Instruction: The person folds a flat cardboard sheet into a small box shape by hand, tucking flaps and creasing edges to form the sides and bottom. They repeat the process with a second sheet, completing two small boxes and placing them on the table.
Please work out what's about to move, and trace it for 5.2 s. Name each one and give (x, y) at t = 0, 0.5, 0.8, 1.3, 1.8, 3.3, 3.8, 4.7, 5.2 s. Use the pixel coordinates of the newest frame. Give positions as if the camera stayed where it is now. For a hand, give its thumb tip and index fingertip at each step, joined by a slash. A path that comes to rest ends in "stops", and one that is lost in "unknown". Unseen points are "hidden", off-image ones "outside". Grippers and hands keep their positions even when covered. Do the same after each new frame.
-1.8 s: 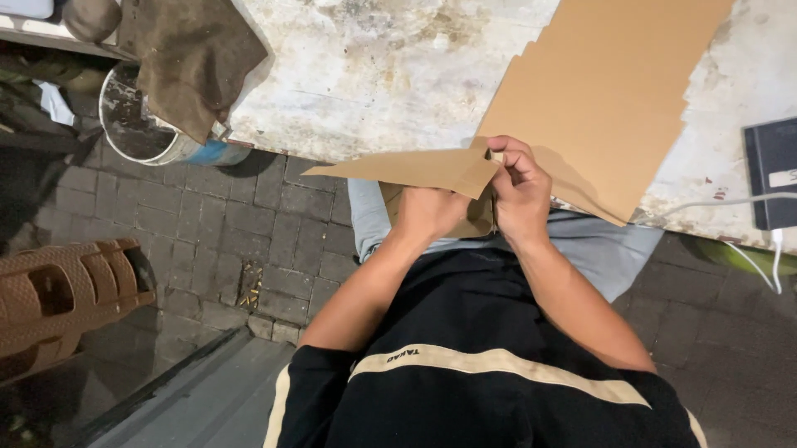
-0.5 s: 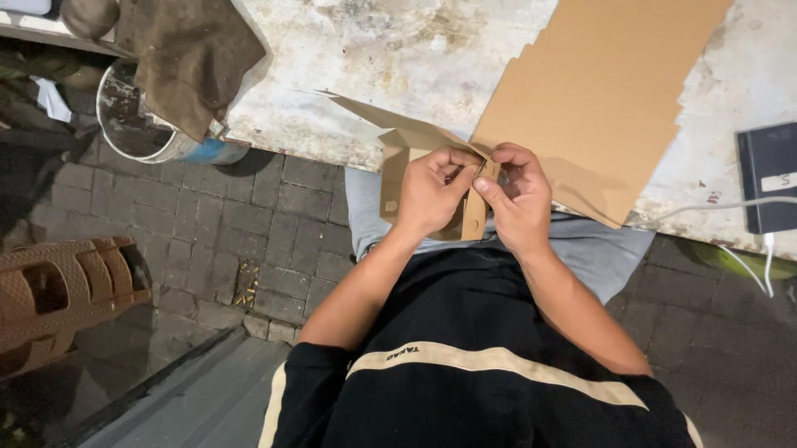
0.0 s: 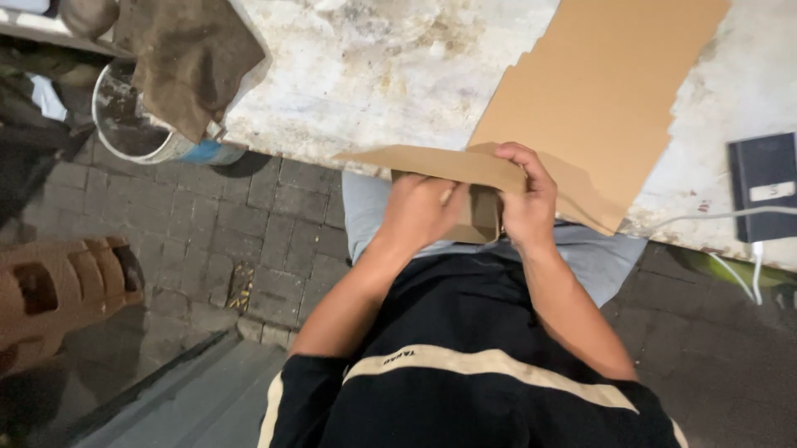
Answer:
small brown cardboard box: (448, 187) (505, 143) (515, 157) (516, 165) (532, 180) (535, 186) (489, 149) (498, 151) (471, 109)
left hand: (462, 183)/(459, 187) (453, 150)/(410, 99) (502, 190)/(517, 173) (504, 187)/(491, 165) (489, 173)/(493, 165) (477, 177)/(505, 175) (420, 140)/(432, 134) (453, 110)/(449, 114) (510, 146)/(509, 139)
right hand: (493, 173)/(498, 153) (575, 140)/(576, 132) (545, 193)/(544, 138) (526, 174)/(538, 160) (518, 167)/(518, 150) (506, 164)/(505, 160) (599, 167)/(620, 142) (558, 158)/(596, 128) (506, 144)/(522, 144)

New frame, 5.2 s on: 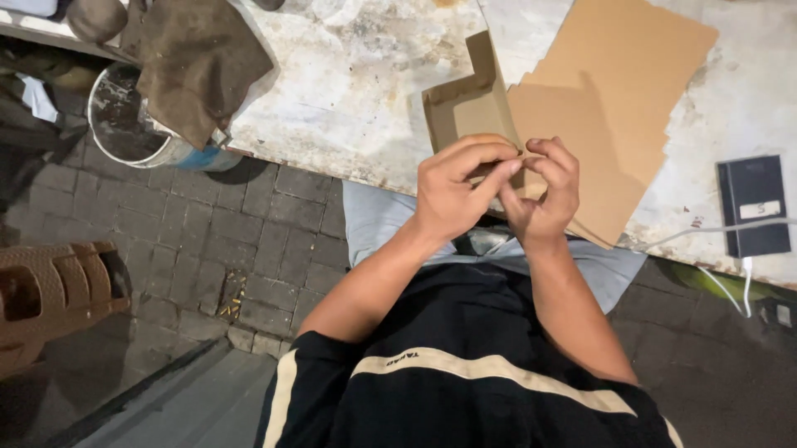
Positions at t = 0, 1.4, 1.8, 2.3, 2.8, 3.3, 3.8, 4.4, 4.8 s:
small brown cardboard box: (479, 124) (458, 146) (453, 159) (445, 152) (447, 151) (469, 185) (523, 109) (563, 142) (560, 141)
left hand: (518, 161)/(517, 155) (508, 178)/(511, 182) (499, 191)/(501, 186) (504, 211)/(508, 186) (505, 189)/(503, 195) (461, 160)/(445, 161) (490, 172)/(498, 160) (510, 184)/(513, 182) (519, 185)/(520, 185)
right hand: (510, 159)/(526, 160) (514, 179)/(522, 180) (507, 186)/(515, 187) (512, 196)/(517, 192) (500, 200)/(529, 186) (528, 190)/(540, 182) (549, 213)/(535, 175) (521, 188)/(534, 185) (530, 182)/(539, 174)

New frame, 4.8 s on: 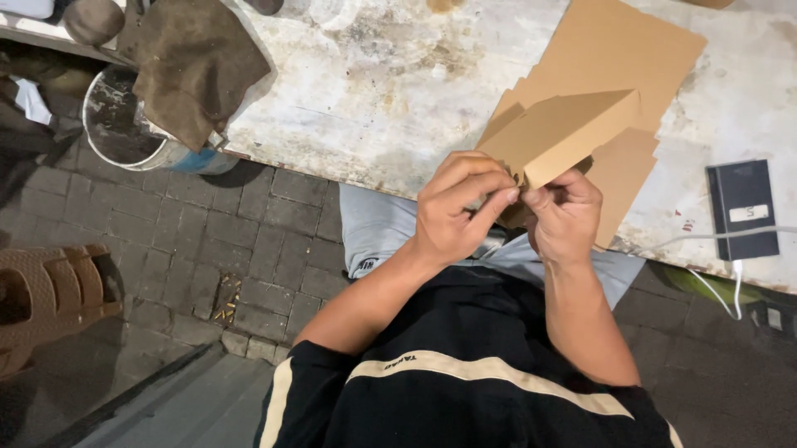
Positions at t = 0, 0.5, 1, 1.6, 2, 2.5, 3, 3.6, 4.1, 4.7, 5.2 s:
small brown cardboard box: (554, 143) (549, 140) (514, 121) (533, 141) (531, 145) (548, 162) (547, 144) (543, 149) (541, 144) (513, 137) (523, 161)
left hand: (514, 186)/(515, 185) (516, 187)/(520, 187) (507, 186)/(512, 182) (503, 177)/(499, 181) (489, 179)/(486, 188) (487, 179)/(486, 190) (492, 199)/(506, 171) (491, 202)/(505, 192) (506, 212)/(518, 199) (431, 159)/(430, 131) (452, 160)/(459, 127)
right hand: (525, 183)/(534, 176) (525, 188)/(535, 178) (520, 178)/(520, 175) (518, 183)/(521, 185) (502, 188)/(508, 188) (497, 186)/(505, 180) (498, 185)/(500, 187) (502, 187)/(504, 190) (486, 198)/(497, 186) (539, 190)/(597, 146) (559, 144)/(570, 118)

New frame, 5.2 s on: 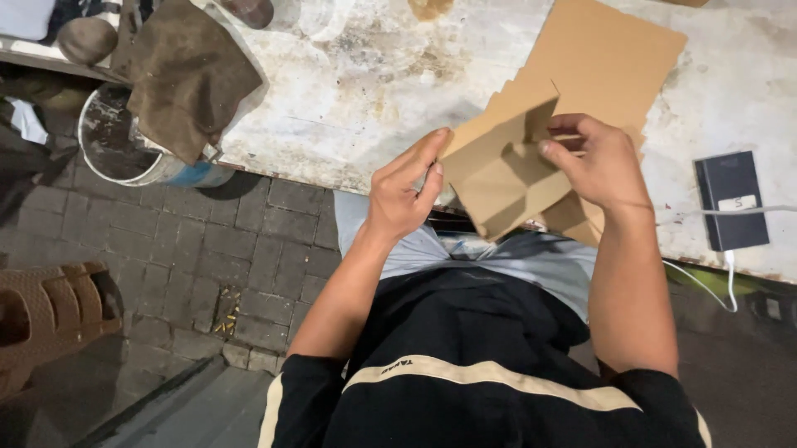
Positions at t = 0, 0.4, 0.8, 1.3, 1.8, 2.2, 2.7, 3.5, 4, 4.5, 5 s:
small brown cardboard box: (508, 162) (510, 165) (517, 174) (513, 174) (507, 175) (493, 173) (409, 66) (436, 58) stops
die-cut brown cardboard sheet: (579, 106) (579, 106) (579, 106) (579, 106) (579, 106) (579, 106) (579, 106) (579, 106) (587, 114) (517, 95) (521, 124)
left hand: (439, 163)/(444, 131) (450, 168)/(464, 138) (467, 205)/(488, 189) (469, 228)/(490, 225) (476, 235)/(482, 229) (489, 242)/(477, 219) (376, 93)/(392, 72) (516, 237)/(533, 198) (554, 232)/(558, 204) (437, 189)/(436, 193) (484, 250)/(467, 240)
right hand: (544, 145)/(554, 120) (557, 133)/(552, 137) (573, 176)/(567, 146) (530, 208)/(561, 179) (532, 219)/(560, 177) (533, 191)/(562, 158) (539, 185)/(574, 155) (613, 204)/(634, 191) (629, 193)/(633, 179) (582, 204)/(583, 181) (557, 211)/(568, 201)

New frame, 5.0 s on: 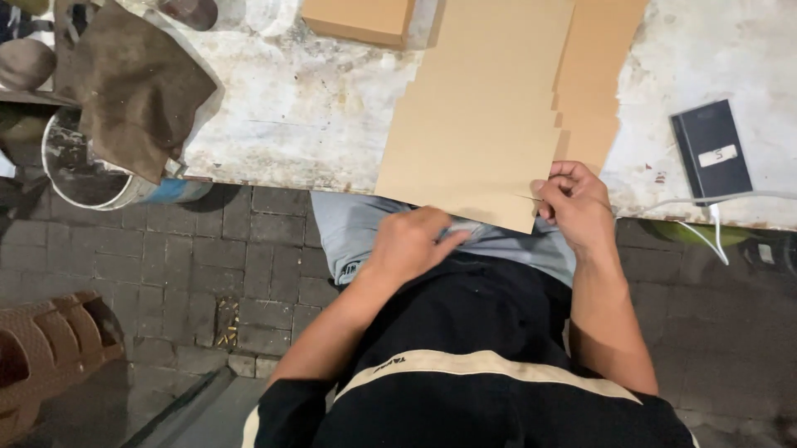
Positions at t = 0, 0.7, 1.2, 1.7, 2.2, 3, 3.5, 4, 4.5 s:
left hand: (465, 234)/(447, 226) (478, 212)/(473, 233) (467, 205)/(473, 213) (410, 173)/(362, 152) (414, 172)/(368, 151) (415, 198)/(404, 191) (414, 193)/(410, 180) (421, 190)/(415, 184) (435, 198)/(431, 182)
right hand: (538, 184)/(548, 172) (538, 184)/(546, 184) (472, 215)/(476, 190) (485, 221)/(475, 193) (480, 224)/(476, 193) (498, 210)/(495, 208) (447, 198)/(436, 161) (428, 195)/(415, 162) (456, 191)/(426, 164)

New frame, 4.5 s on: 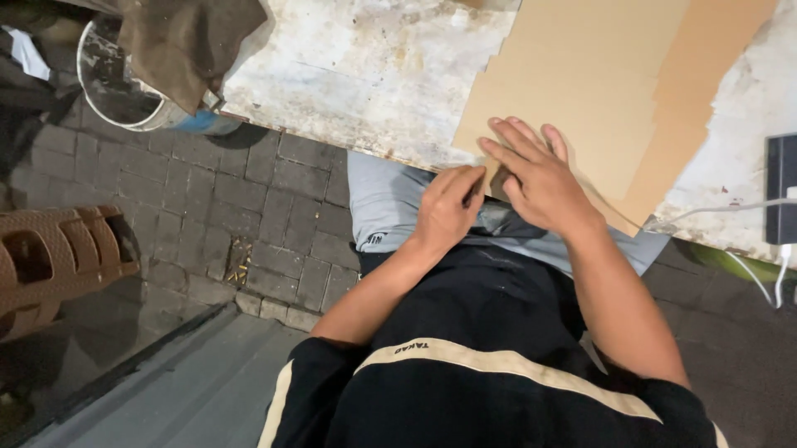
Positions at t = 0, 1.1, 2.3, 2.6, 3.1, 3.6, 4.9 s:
die-cut brown cardboard sheet: (575, 87) (588, 74) (598, 63) (609, 64) (611, 61) (599, 69) (594, 72)
left hand: (483, 183)/(484, 165) (509, 172)/(509, 165) (506, 154)/(481, 103) (522, 182)/(512, 109) (559, 193)/(538, 136) (530, 145)/(539, 117) (527, 145)/(531, 127)
right hand: (507, 178)/(482, 143) (574, 195)/(572, 183) (627, 180)/(679, 163) (577, 185)/(610, 159) (590, 160)/(599, 126) (555, 116)/(560, 91) (547, 94)/(538, 60)

